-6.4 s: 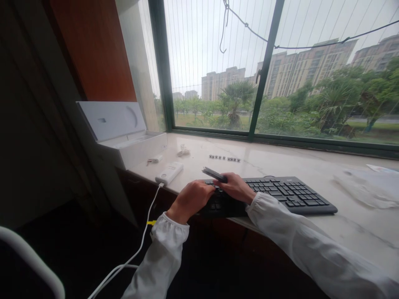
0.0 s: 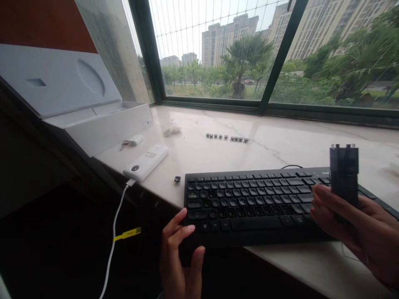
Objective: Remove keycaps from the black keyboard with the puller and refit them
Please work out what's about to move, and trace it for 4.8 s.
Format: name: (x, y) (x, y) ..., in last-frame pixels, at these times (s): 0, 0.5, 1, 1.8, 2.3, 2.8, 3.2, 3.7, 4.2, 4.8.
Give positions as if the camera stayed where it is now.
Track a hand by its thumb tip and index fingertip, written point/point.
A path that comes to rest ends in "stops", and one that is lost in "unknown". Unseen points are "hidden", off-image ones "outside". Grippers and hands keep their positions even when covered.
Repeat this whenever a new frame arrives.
black keycap puller with wire loop: hidden (347, 183) (315, 215) (258, 273) outside (323, 221) (250, 180) (242, 189) (238, 187) (226, 185)
left hand: (198, 245)/(192, 231) (196, 243)/(192, 229) (198, 244)/(190, 227) (238, 275)/(226, 252) outside (271, 286)/(271, 263) (273, 256)/(271, 231) (266, 256)/(268, 231) (270, 258)/(270, 232) (273, 260)/(267, 230)

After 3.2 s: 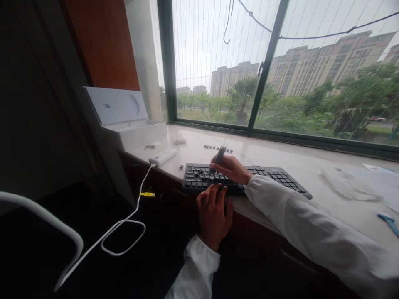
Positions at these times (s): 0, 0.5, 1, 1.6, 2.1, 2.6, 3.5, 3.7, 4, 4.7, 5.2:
black keycap puller with wire loop: (218, 159) (215, 166) (214, 166) (208, 164) (205, 164) (211, 162) (215, 167) (215, 168) (216, 166) (215, 167) (215, 163)
right hand: (211, 167)/(212, 166) (209, 174)/(210, 171) (207, 173)/(210, 171) (204, 172)/(206, 170) (205, 172)/(209, 173) (206, 172)/(211, 170) (207, 178)/(210, 173) (207, 178)/(210, 173) (209, 174)/(211, 170) (207, 177)/(211, 172) (206, 173)/(212, 171)

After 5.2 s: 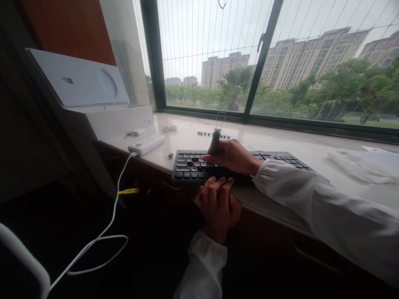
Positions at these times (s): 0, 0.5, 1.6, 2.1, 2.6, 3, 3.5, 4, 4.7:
right hand: (203, 160)/(210, 158) (203, 162)/(210, 158) (205, 154)/(216, 158) (204, 159)/(211, 158) (204, 157)/(216, 160) (205, 151)/(212, 160) (203, 154)/(209, 158) (203, 157)/(212, 160) (203, 164)/(214, 162)

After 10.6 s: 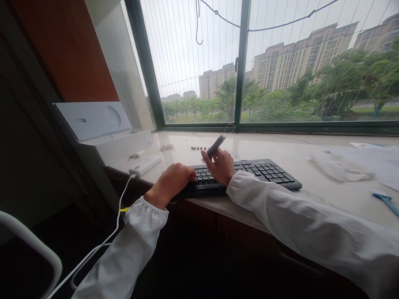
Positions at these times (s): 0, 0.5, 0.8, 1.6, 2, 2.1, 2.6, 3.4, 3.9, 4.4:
black keycap puller with wire loop: (215, 147) (223, 136) (256, 143) (254, 154) (263, 150) (274, 151) (277, 160) stops
small black keycap: (192, 149) (192, 149) (192, 149) (191, 148) (189, 142) (191, 140) (202, 142) (187, 183) stops
left hand: (195, 177)/(194, 180) (194, 172)/(192, 176) (190, 152)/(187, 150) (192, 148)/(191, 145) (190, 144)/(188, 141) (192, 143)/(190, 140) (201, 146)/(201, 144) (186, 182)/(189, 183) (186, 184)/(185, 188) (185, 185)/(185, 188)
right hand: (202, 152)/(207, 160) (211, 141)/(215, 152) (252, 148)/(254, 152) (261, 159)/(259, 158) (264, 152)/(268, 152) (274, 153)/(278, 151) (274, 161)/(277, 160) (222, 172)/(223, 173) (211, 188)/(212, 191) (211, 189)/(212, 193)

